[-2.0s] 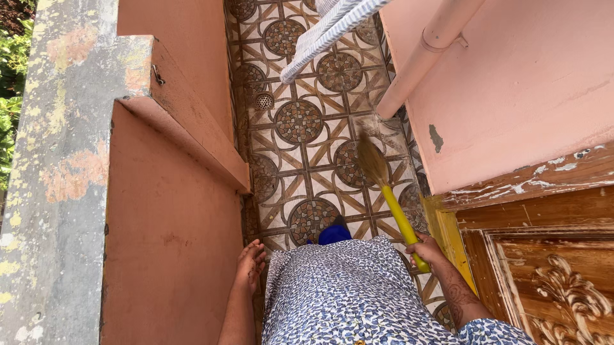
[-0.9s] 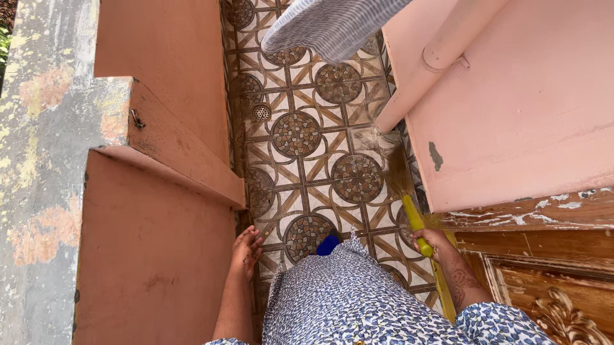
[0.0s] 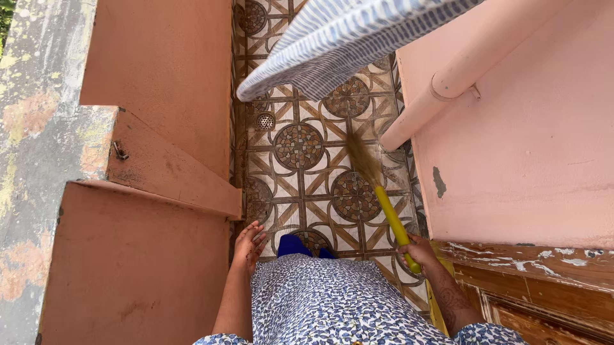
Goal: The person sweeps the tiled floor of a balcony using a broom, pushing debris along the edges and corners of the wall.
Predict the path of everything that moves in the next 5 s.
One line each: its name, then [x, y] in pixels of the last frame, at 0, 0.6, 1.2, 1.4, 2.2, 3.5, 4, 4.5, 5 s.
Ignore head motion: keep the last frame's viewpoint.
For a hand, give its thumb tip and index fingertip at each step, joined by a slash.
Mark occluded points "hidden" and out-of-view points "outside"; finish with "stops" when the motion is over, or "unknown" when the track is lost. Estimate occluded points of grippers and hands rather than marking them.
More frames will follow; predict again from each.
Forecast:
grass broom with yellow handle: [384, 201] [345, 192] [405, 169] [366, 147] [332, 105] [284, 115] [288, 60] [254, 113] [286, 84]
left hand: [255, 228]/[257, 222] [262, 202]/[264, 198] [265, 154]/[267, 152] [268, 136]/[270, 135] [274, 98]/[276, 97] [229, 119]/[230, 118] [219, 132]/[220, 131] [214, 123]/[216, 122] [214, 119]/[216, 119]
right hand: [397, 250]/[400, 234] [370, 240]/[371, 223] [390, 192]/[392, 194] [366, 170]/[368, 171] [343, 140]/[346, 131] [337, 111]/[331, 106] [315, 99]/[316, 94] [297, 100]/[301, 105] [285, 103]/[294, 104]

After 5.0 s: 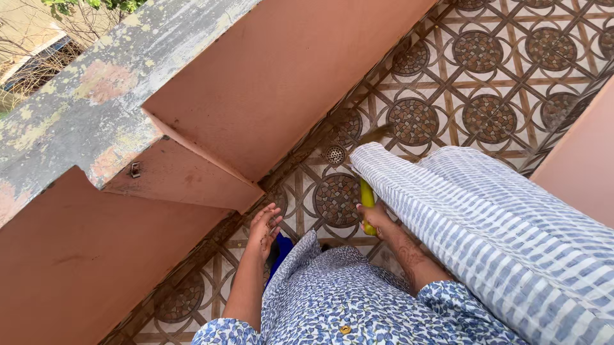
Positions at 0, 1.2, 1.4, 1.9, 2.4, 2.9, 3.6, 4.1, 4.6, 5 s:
grass broom with yellow handle: [366, 186] [352, 193] [366, 192] [405, 180] [490, 175] [506, 204] [494, 171] [478, 177] [503, 199] [505, 151]
left hand: [270, 210]/[274, 204] [286, 178]/[288, 174] [300, 172]/[301, 169] [342, 165]/[342, 163] [393, 137]/[392, 136] [419, 129]/[417, 129] [420, 133]/[420, 134] [409, 144]/[409, 146] [422, 137]/[421, 137] [436, 137]/[436, 138]
right hand: [354, 208]/[364, 209] [407, 223]/[400, 207] [421, 226]/[416, 211] [448, 245]/[451, 227] [503, 242]/[521, 233] [501, 236]/[501, 241] [479, 211]/[481, 207] [473, 202]/[469, 204] [470, 207]/[473, 210] [493, 192]/[496, 190]

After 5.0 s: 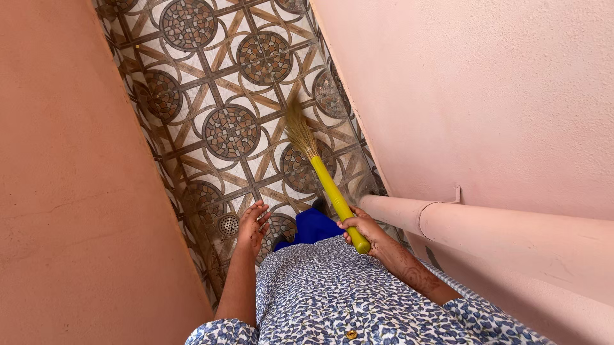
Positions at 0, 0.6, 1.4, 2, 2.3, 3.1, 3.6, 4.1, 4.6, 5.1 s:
grass broom with yellow handle: [321, 172] [333, 186] [328, 190] [350, 187] [324, 175] [331, 186] [348, 170] [306, 161] [340, 178] [296, 181]
left hand: [258, 208]/[261, 202] [245, 205]/[247, 200] [242, 213]/[243, 208] [251, 207]/[253, 202] [252, 206]/[254, 200] [252, 200]/[254, 195] [242, 199]/[244, 193] [237, 202]/[238, 196] [223, 215]/[225, 210] [202, 267]/[203, 259]
right hand: [343, 228]/[346, 211] [336, 212]/[336, 212] [333, 214]/[333, 214] [350, 219]/[351, 218] [345, 210]/[344, 206] [330, 216]/[331, 216] [355, 217]/[356, 203] [329, 199]/[327, 189] [340, 202]/[341, 201] [319, 220]/[321, 205]

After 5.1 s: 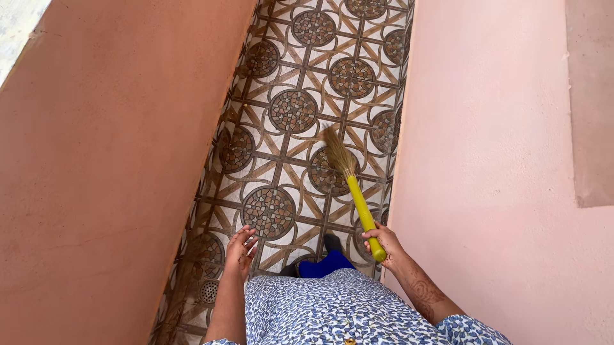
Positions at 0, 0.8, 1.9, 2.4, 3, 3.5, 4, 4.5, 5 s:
grass broom with yellow handle: [356, 192] [299, 220] [273, 252] outside [267, 292] outside [240, 336] [233, 288] outside
left hand: [246, 231]/[248, 226] [193, 314]/[197, 304] outside outside outside outside outside outside outside
right hand: [366, 235]/[370, 224] [314, 265]/[318, 257] [307, 306]/[306, 299] outside/[278, 344] [318, 312]/[316, 291] outside [306, 324]/[290, 310] [273, 310]/[268, 282] [254, 328]/[242, 324]

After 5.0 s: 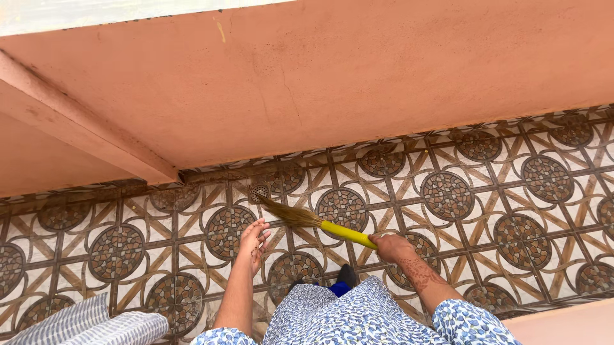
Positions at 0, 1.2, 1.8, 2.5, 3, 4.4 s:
grass broom with yellow handle: [325, 225] [316, 256] [391, 216] [315, 255] [386, 217] [303, 200]
left hand: [260, 225]/[263, 220] [260, 239]/[264, 234] [253, 248]/[257, 243] [242, 256]/[245, 250] [241, 259]/[244, 253] [228, 232]/[232, 228]
right hand: [380, 249]/[370, 237] [383, 286]/[385, 279] [388, 271]/[406, 251] [381, 288]/[380, 277] [387, 271]/[404, 267] [344, 244]/[348, 227]

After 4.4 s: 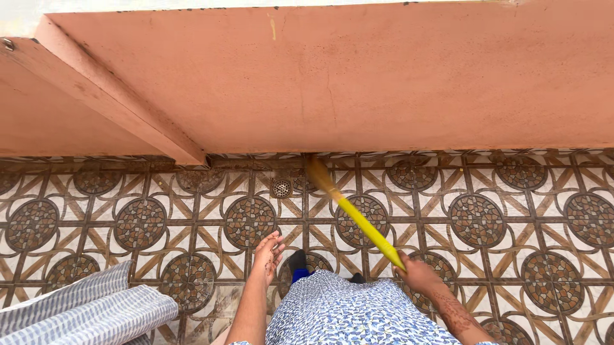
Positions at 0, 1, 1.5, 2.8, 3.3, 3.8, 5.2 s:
grass broom with yellow handle: [353, 213] [325, 224] [411, 211] [455, 216] [364, 238] [466, 230] [520, 212]
left hand: [275, 238]/[277, 233] [280, 218]/[284, 214] [281, 218]/[286, 214] [293, 218]/[297, 216] [320, 215]/[323, 212] [319, 216]/[321, 213] [439, 183]/[437, 182]
right hand: [394, 267]/[399, 248] [395, 260]/[387, 241] [427, 266]/[440, 268] [442, 267]/[465, 259] [418, 299]/[413, 278] [471, 290]/[486, 280] [547, 292]/[558, 278]

